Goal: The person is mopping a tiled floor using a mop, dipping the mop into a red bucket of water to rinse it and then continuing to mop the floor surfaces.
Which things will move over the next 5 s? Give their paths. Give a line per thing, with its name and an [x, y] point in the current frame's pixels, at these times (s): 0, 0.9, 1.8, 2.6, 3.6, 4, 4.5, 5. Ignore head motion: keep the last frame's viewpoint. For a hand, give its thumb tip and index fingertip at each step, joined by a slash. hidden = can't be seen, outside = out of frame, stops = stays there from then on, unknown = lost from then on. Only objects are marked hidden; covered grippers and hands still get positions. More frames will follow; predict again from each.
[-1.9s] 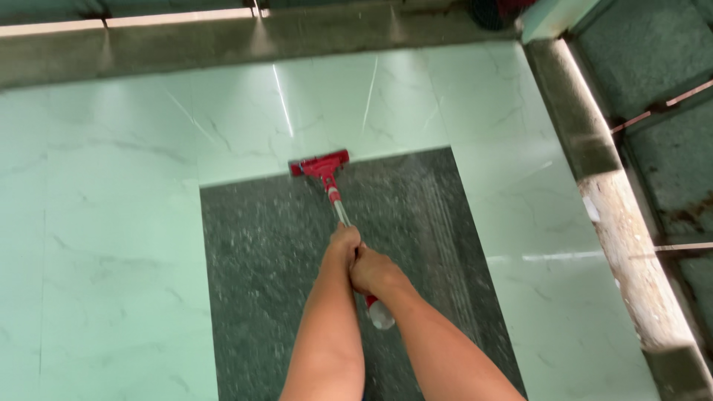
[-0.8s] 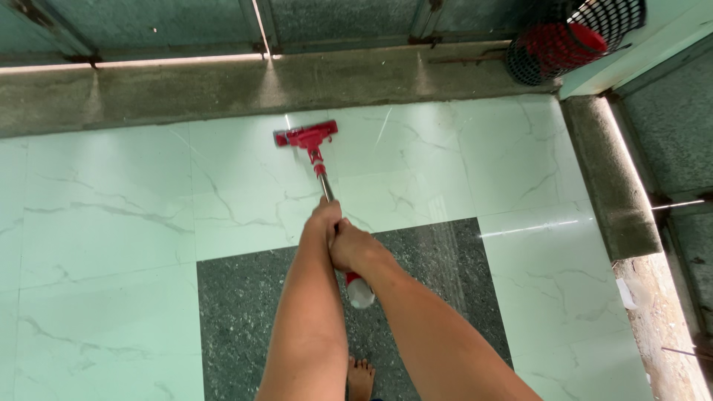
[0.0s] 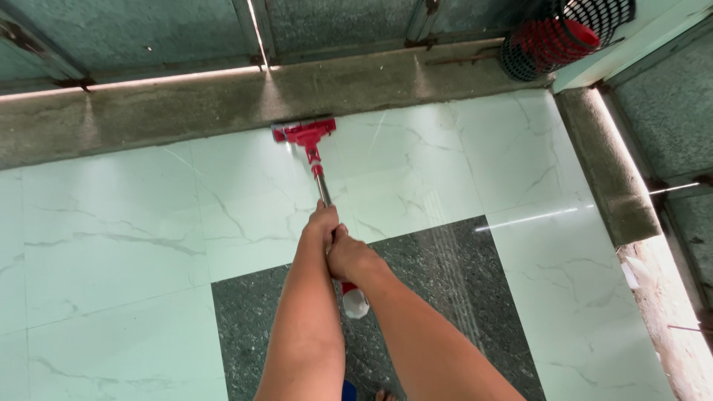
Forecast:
red mop with metal handle: [324, 192] [339, 349] outside outside [294, 315] [282, 253] [263, 196] [263, 219]
left hand: [332, 206]/[319, 200] [350, 348]/[339, 333] outside outside [307, 310]/[302, 300] [296, 260]/[287, 252] [282, 209]/[275, 204] [281, 232]/[271, 226]
right hand: [330, 244]/[343, 224] outside outside outside outside/[308, 385] [277, 324]/[293, 307] [250, 250]/[266, 240] [252, 288]/[270, 262]

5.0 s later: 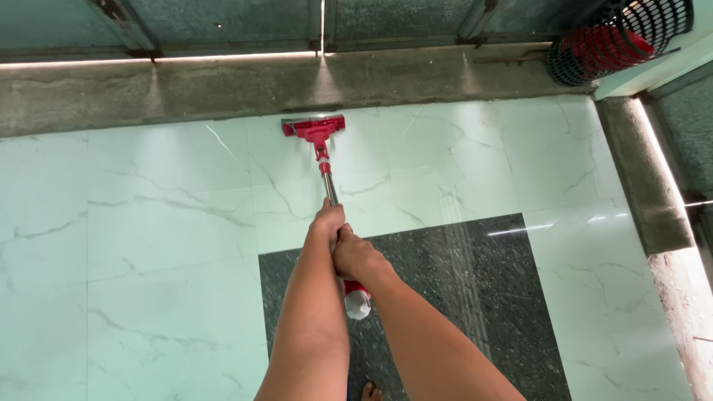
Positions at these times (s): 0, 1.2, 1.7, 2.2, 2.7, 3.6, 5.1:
red mop with metal handle: [331, 190] [344, 392] outside outside outside [303, 235] [295, 270]
left hand: [339, 207]/[326, 201] [353, 379]/[335, 361] outside outside [345, 394]/[332, 373] [315, 246]/[308, 236] [313, 272]/[301, 256]
right hand: [335, 249]/[347, 228] outside outside outside outside [302, 303]/[318, 275] [284, 332]/[300, 313]

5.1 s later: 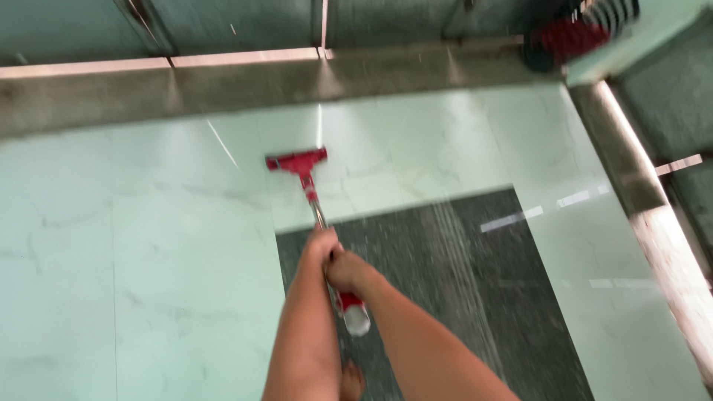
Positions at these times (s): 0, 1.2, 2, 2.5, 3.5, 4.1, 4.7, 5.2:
red mop with metal handle: [319, 216] outside outside [326, 391] [296, 227] [268, 157] [255, 139] [260, 200]
left hand: [332, 226]/[319, 216] outside/[336, 391] outside [336, 377]/[326, 361] [307, 240]/[304, 236] [281, 180]/[273, 175] [272, 169]/[268, 168] [282, 219]/[277, 210]
right hand: [319, 253]/[329, 244] outside outside outside [300, 278]/[308, 263] [264, 187]/[276, 183] [236, 163]/[254, 159] [232, 245]/[255, 227]

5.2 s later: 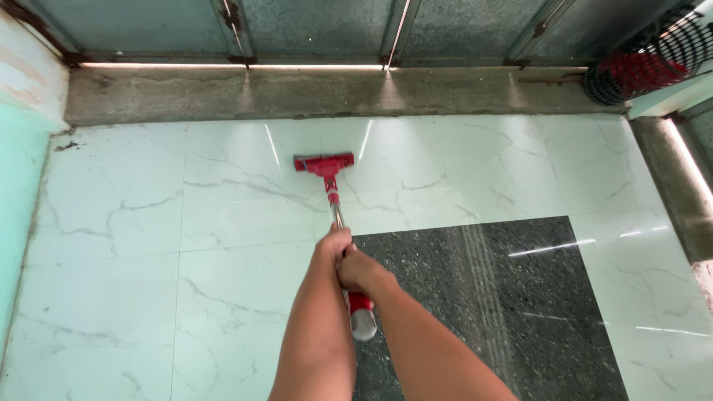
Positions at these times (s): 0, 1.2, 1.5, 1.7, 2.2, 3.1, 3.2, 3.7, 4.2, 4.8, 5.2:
red mop with metal handle: [338, 217] [341, 398] outside outside outside outside outside [320, 314] [318, 247] [306, 172] [303, 162]
left hand: [347, 236]/[340, 227] [356, 388]/[340, 365] outside outside outside outside/[336, 391] [343, 399]/[333, 380] [330, 310]/[321, 298] [324, 254]/[320, 252] [312, 194]/[313, 193] [308, 179]/[309, 183]
right hand: [331, 262]/[346, 245] outside outside outside outside outside outside outside/[323, 379] [316, 310]/[325, 291] [309, 212]/[322, 194] [297, 188]/[300, 197]

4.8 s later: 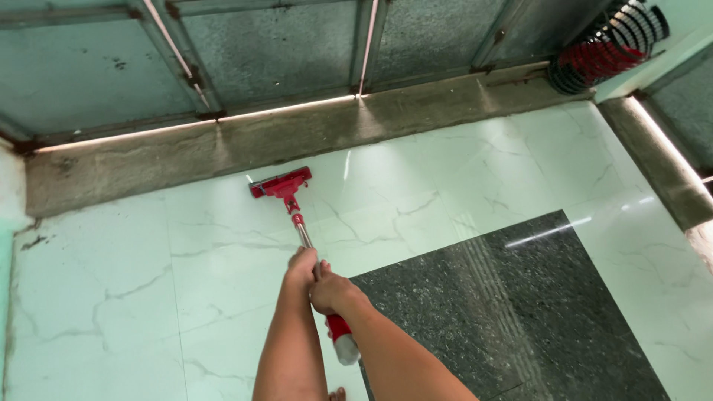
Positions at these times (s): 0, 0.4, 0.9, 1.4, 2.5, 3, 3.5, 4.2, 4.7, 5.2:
red mop with metal handle: [304, 236] [298, 224] [308, 250] [332, 326] outside outside outside outside [311, 346] [276, 270]
left hand: [313, 252]/[313, 250] [304, 236]/[306, 240] [313, 260]/[312, 264] [331, 326]/[333, 326] outside outside outside outside [319, 352]/[318, 347] [284, 280]/[282, 280]
right hand: [320, 290]/[328, 262] [300, 261]/[304, 268] [311, 298]/[313, 298] [347, 398]/[355, 400] outside outside outside outside outside [276, 317]/[276, 327]

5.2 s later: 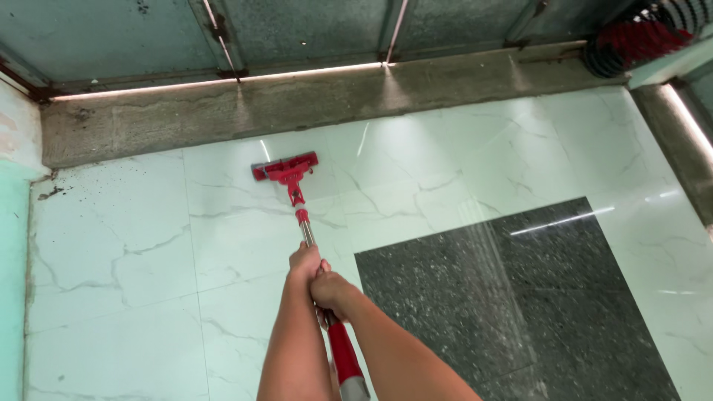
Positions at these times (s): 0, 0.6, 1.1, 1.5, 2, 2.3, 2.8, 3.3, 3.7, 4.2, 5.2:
red mop with metal handle: [308, 234] [285, 181] [297, 222] [311, 303] [318, 394] outside outside outside outside outside [251, 271]
left hand: [312, 245]/[309, 245] [291, 195]/[292, 195] [305, 236]/[301, 228] [317, 302]/[316, 297] [323, 392]/[318, 375] outside outside outside outside outside/[315, 397] [266, 280]/[263, 271]
right hand: [312, 279]/[311, 288] [281, 212]/[280, 222] [298, 264]/[299, 276] [310, 359]/[312, 370] outside outside outside outside outside outside [238, 331]/[247, 340]

